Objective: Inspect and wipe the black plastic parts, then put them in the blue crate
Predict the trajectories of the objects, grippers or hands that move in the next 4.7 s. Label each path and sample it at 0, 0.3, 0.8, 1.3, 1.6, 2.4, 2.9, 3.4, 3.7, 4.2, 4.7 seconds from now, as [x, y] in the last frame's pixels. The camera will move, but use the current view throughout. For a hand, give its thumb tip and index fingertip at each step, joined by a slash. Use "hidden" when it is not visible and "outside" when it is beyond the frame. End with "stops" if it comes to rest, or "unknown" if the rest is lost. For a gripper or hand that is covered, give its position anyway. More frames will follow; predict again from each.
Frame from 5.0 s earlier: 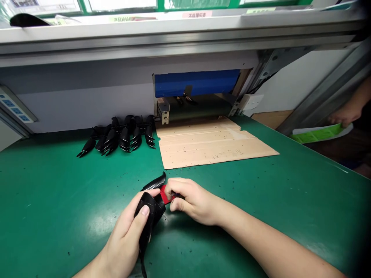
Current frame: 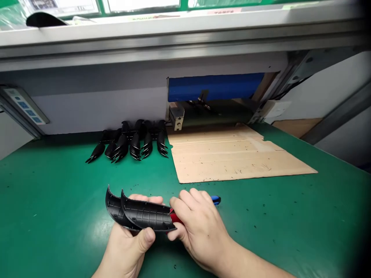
blue utility knife: [212, 201] [218, 206] [210, 215] [199, 226] [210, 216] [195, 223] [217, 204] [218, 201] [217, 200] [192, 227] hidden
pair of curved black plastic parts: [141, 214] [141, 220] [150, 227] [142, 221] [142, 217] [148, 214] [143, 211] [144, 219] [145, 221] [141, 223] [139, 231]
left hand: [151, 226]/[144, 200] [153, 234]/[146, 206] [153, 241]/[148, 209] [151, 235]/[145, 204] [153, 227]/[147, 201] [155, 217]/[158, 200] [144, 212]/[141, 191] [151, 228]/[141, 200] [153, 235]/[140, 205] [145, 236]/[135, 203] [143, 247]/[130, 210]
right hand: [173, 237]/[173, 212] [174, 234]/[182, 224] [194, 257]/[176, 224] [202, 247]/[195, 238] [183, 237]/[174, 220] [163, 239]/[160, 237] [171, 238]/[174, 212] [171, 233]/[182, 219] [162, 229]/[182, 221] [178, 259]/[184, 232] [189, 257]/[177, 237]

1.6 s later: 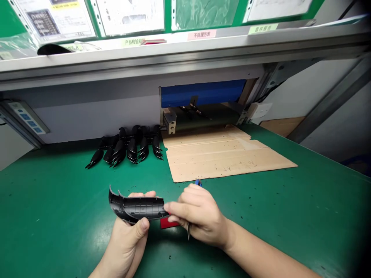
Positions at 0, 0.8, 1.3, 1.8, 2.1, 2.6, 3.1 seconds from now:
blue utility knife: [193, 202] [183, 211] [200, 193] [202, 192] [203, 192] [179, 213] hidden
pair of curved black plastic parts: [138, 208] [144, 206] [139, 203] [139, 209] [140, 211] [136, 211] [134, 216]
left hand: [146, 215]/[142, 195] [149, 207]/[153, 194] [139, 203]/[137, 187] [144, 215]/[136, 194] [147, 221]/[136, 199] [139, 220]/[131, 196] [137, 227]/[127, 201]
right hand: [171, 220]/[164, 208] [156, 225]/[154, 226] [161, 221]/[166, 205] [162, 219]/[174, 211] [156, 219]/[174, 213] [165, 234]/[174, 219] [172, 230]/[168, 223]

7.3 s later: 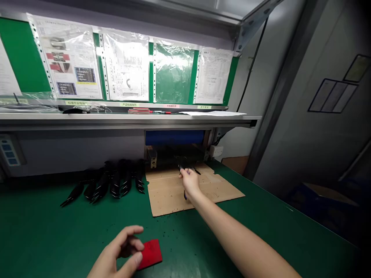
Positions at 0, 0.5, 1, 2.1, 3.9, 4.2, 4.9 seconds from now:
blue utility knife: [185, 193] [184, 225] stops
red wiping pad: [150, 253] [150, 253] [147, 229] [142, 232] [150, 250] stops
black plastic sprue runner: [187, 170] [101, 213] [109, 234] [122, 245] outside [134, 219] [120, 217]
pair of curved black plastic parts: hidden [105, 185] [121, 212] [137, 210] [159, 259] [150, 229] [144, 220]
pair of curved black plastic parts: hidden [105, 245] outside outside hidden [146, 270] [142, 253]
left hand: [141, 233]/[143, 221] [112, 211]/[120, 201] [120, 226]/[131, 228] [132, 237]/[126, 274] outside [129, 229]/[125, 246] [106, 216]/[111, 222]
right hand: [180, 166]/[179, 171] [154, 238]/[153, 221] [146, 238]/[141, 226] [145, 239]/[139, 228] [158, 263]/[158, 259] [148, 243]/[147, 222] [143, 224]/[141, 210]

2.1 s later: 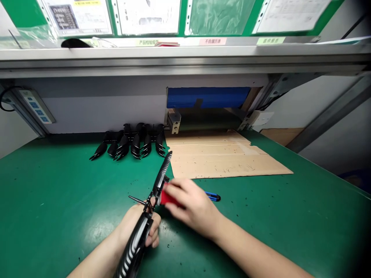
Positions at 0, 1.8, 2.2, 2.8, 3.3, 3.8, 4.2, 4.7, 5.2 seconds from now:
red wiping pad: [169, 196] [174, 209] stops
black plastic sprue runner: [148, 204] [158, 244] [160, 184] [145, 179] [113, 166] [139, 239] [131, 169] [125, 182] hidden
pair of curved black plastic parts: [162, 175] [188, 224] [176, 194] [169, 184] [152, 201] [170, 236] [157, 189] [157, 195] [164, 186]
pair of curved black plastic parts: [134, 247] hidden [168, 220] [164, 208] [126, 193] [159, 193] stops
left hand: [157, 198]/[153, 229] [162, 241]/[147, 246] [155, 193]/[151, 207] [129, 176]/[134, 182] [104, 166]/[116, 176] [141, 217]/[136, 234] [131, 179]/[137, 182] [127, 173]/[139, 183] [98, 165]/[103, 161]
right hand: [172, 204]/[165, 192] [187, 227]/[187, 224] [173, 206]/[173, 187] [168, 188]/[166, 175] [153, 213]/[145, 197] [180, 225]/[172, 234] [160, 190]/[158, 177] [157, 199]/[151, 186] [154, 194]/[155, 172]

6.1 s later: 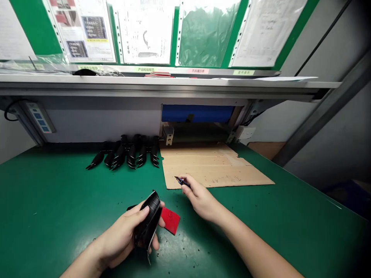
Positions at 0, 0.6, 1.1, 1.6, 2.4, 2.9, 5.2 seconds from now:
blue utility knife: [184, 183] [199, 192] [195, 204] [194, 196] [196, 200] [182, 201] hidden
pair of curved black plastic parts: [147, 222] [149, 234] [151, 233] [147, 221] [152, 227] [152, 220] hidden
left hand: [149, 205]/[159, 205] [156, 219]/[163, 229] [156, 222]/[161, 229] [151, 206]/[155, 200] [154, 216]/[160, 220] [152, 210]/[157, 208] unknown
right hand: [181, 186]/[176, 182] [164, 221]/[171, 211] [165, 222]/[173, 228] [162, 224]/[166, 209] [159, 218]/[168, 218] [171, 221]/[165, 210] unknown

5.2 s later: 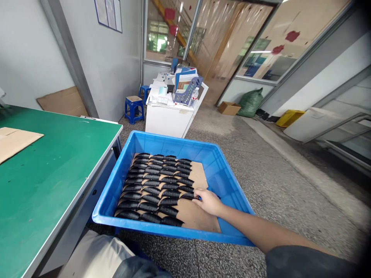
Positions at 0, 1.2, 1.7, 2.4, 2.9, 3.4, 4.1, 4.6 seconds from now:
right hand: [194, 198]/[197, 198] [178, 191]/[178, 188] unknown

